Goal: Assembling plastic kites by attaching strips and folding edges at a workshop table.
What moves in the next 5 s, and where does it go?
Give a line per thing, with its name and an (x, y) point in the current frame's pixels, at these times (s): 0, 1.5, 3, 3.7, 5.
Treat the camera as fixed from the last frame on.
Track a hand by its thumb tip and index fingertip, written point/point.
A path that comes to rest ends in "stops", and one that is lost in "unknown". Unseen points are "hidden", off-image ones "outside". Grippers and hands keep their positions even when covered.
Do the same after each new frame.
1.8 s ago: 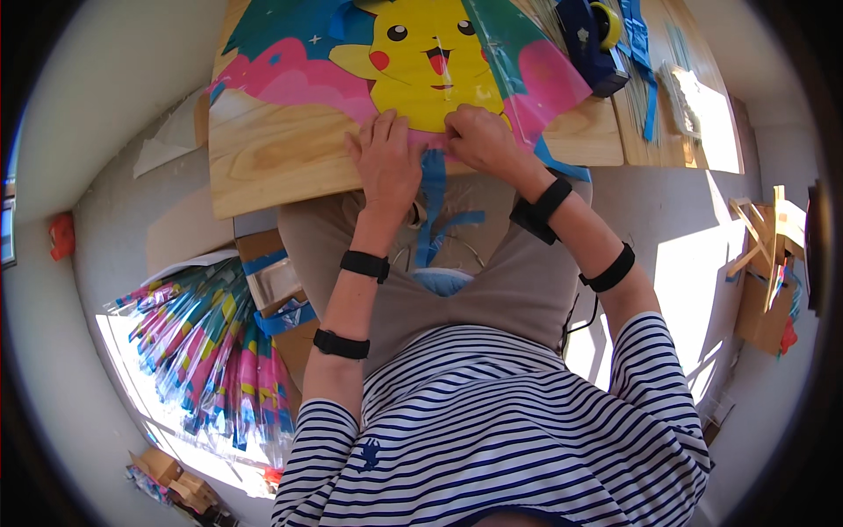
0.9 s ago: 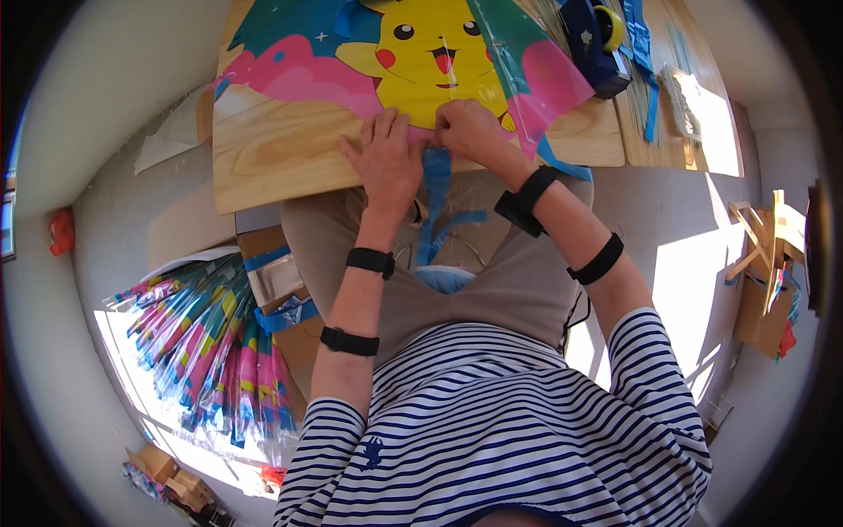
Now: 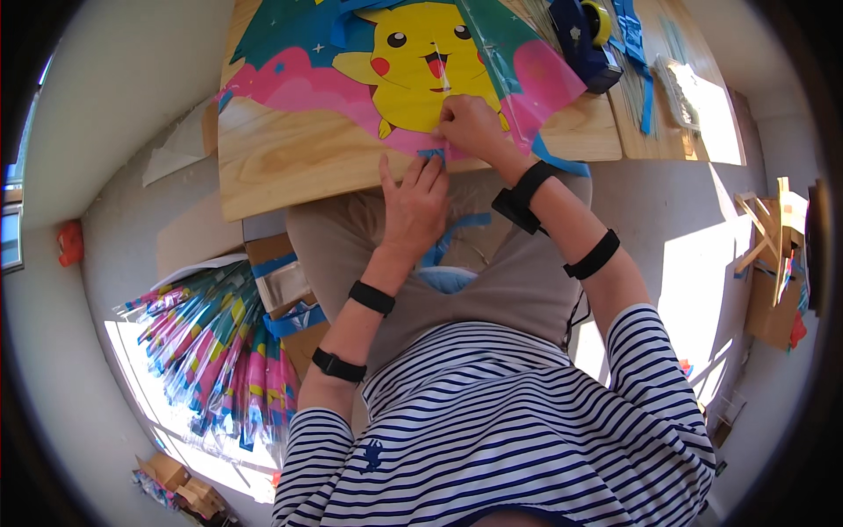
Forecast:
blue plastic tail strip: (342, 22) (342, 22) (456, 70) (515, 232) (506, 255)
left hand: (444, 199)/(445, 169) (430, 150)/(402, 115) (418, 164)/(412, 144) (463, 225)/(453, 199) (406, 127)/(380, 93)
right hand: (434, 136)/(446, 125) (471, 148)/(471, 119) (457, 166)/(463, 127) (497, 214)/(493, 209) (492, 143)/(494, 123)

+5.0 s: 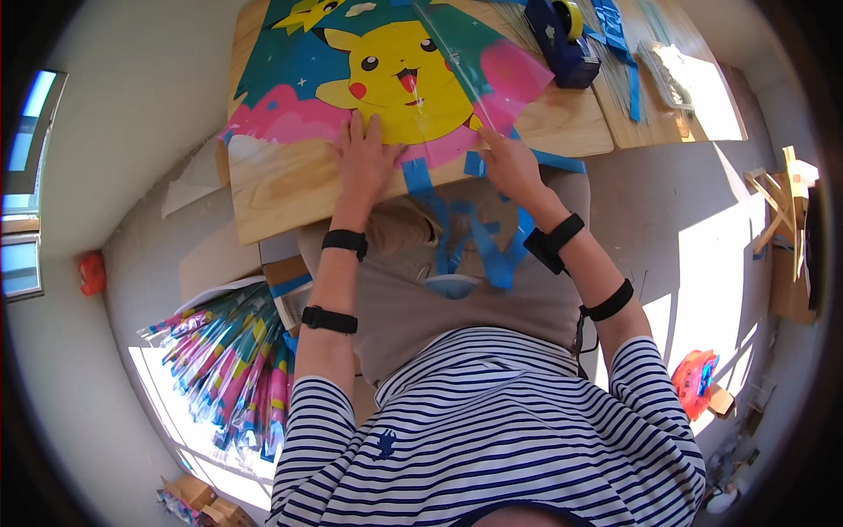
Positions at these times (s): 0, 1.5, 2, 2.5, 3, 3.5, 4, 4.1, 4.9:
blue plastic tail strip: (498, 257) (464, 214) (462, 219) (458, 227) (459, 230) (461, 228) (463, 225) (464, 226) (474, 203)
left hand: (401, 146)/(374, 117) (455, 194)/(451, 163) (452, 192)/(452, 163) (448, 192)/(450, 164) (450, 190)/(451, 163) (450, 186)/(453, 160) (451, 188)/(452, 159) (450, 189)/(450, 159) (457, 201)/(446, 163)
right hand: (483, 152)/(483, 133) (459, 196)/(456, 202) (456, 198)/(453, 205) (450, 200)/(448, 206) (450, 200)/(447, 208) (471, 183)/(465, 161) (461, 165)/(449, 142) (462, 166)/(449, 143) (595, 66)/(603, 61)

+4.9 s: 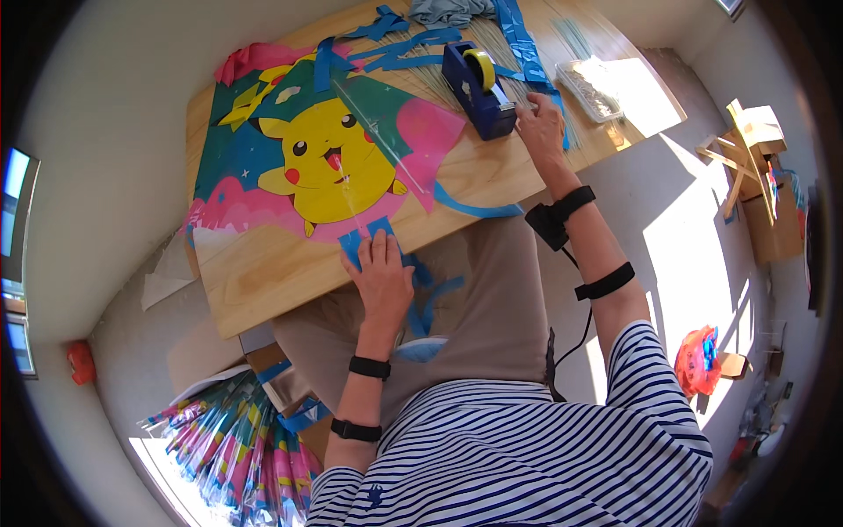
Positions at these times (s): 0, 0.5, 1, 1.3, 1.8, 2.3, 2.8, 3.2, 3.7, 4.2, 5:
piece of clear tape: hidden hidden (508, 113) (506, 127) (505, 125) (510, 136) (363, 209) (363, 224) (363, 228) (364, 230) hidden
right hand: (513, 108)/(521, 100) (502, 96)/(505, 102) (511, 117)/(507, 116) (519, 123)/(513, 127) (510, 127)/(507, 128) (506, 138)/(510, 141) (382, 203)/(383, 204) (373, 212)/(375, 213) (371, 212)/(373, 213) (371, 213)/(373, 214) (366, 192)/(362, 189)

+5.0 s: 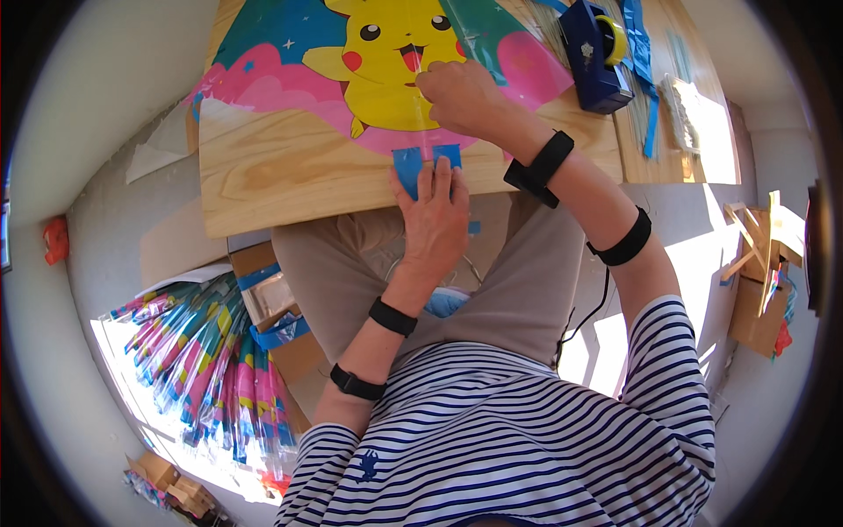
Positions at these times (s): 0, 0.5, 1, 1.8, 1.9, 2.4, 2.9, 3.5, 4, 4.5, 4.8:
piece of clear tape: hidden hidden hidden (611, 91) (608, 94) (611, 109) (605, 102) (603, 118) (452, 128) (440, 139) (441, 142)
right hand: (440, 107)/(436, 101) (435, 135)/(444, 127) (610, 76)/(620, 83) (618, 95)/(615, 94) (616, 99)/(611, 93) (623, 115)/(611, 117) (604, 106)/(601, 110) (596, 119)/(595, 123) (469, 127)/(471, 125) (457, 130)/(461, 131) (453, 131)/(457, 131)

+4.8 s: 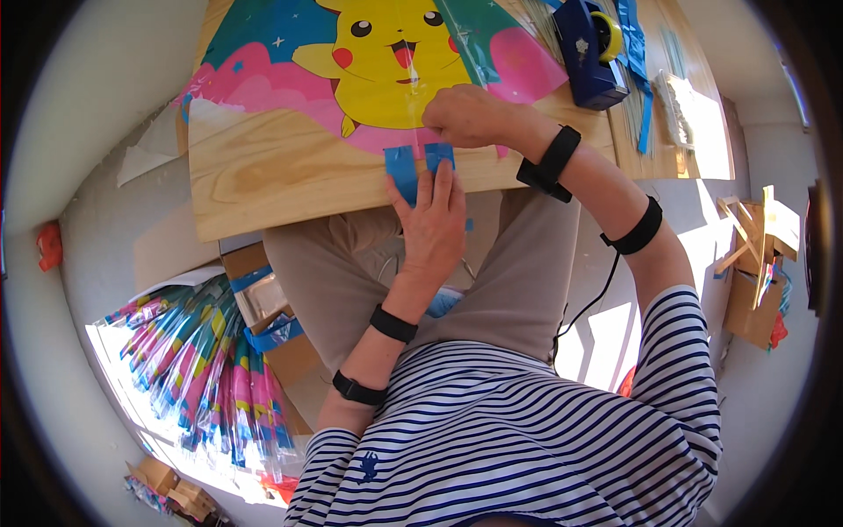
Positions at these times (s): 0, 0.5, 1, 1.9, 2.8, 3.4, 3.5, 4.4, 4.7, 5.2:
Pikachu plastic kite: (391, 50) (391, 50) (391, 50) (391, 50) (400, 94) (388, 107) (387, 119) (386, 271) (399, 327) (397, 366)
blue plastic tail strip: (440, 155) (440, 155) (440, 155) (440, 155) (473, 226) (444, 239) (440, 249) hidden hidden hidden
left hand: (457, 216)/(452, 174) (459, 218)/(454, 177) (458, 218)/(454, 177) (456, 216)/(454, 176) (455, 233)/(449, 194) (410, 221)/(404, 192) (393, 213)/(381, 182) (74, 198)/(51, 123) unknown
right hand: (445, 128)/(449, 129) (445, 129)/(447, 129) (449, 119)/(447, 117) (446, 136)/(458, 131) (473, 196)/(474, 170) (436, 142)/(439, 135) (438, 153)/(441, 148) (541, 277)/(555, 251) (455, 376)/(463, 355) (502, 432)/(515, 440)

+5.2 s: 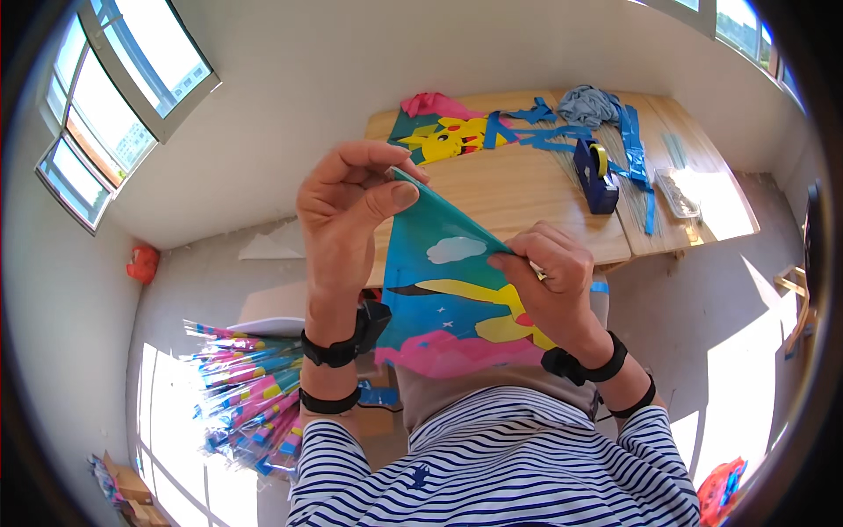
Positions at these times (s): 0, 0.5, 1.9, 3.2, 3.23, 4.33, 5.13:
Pikachu plastic kite: (464, 287) (457, 301) (389, 242) (296, 54) (309, 64) (468, 214) (463, 219)
blue plastic tail strip: hidden hidden (575, 264) (577, 150) (570, 153) (587, 248) (587, 248)
left hand: (406, 188)/(399, 155) (392, 198)/(366, 171) (187, 155)/(200, 147) (296, 64)/(298, 56) (305, 80)/(309, 72) (397, 269)/(400, 263) (392, 288)/(384, 270)
right hand: (504, 259)/(508, 256) (493, 280)/(502, 274) (551, 237)/(544, 223) (596, 30)/(606, 13) (592, 46)/(600, 29) (451, 283)/(449, 253) (451, 295)/(451, 263)

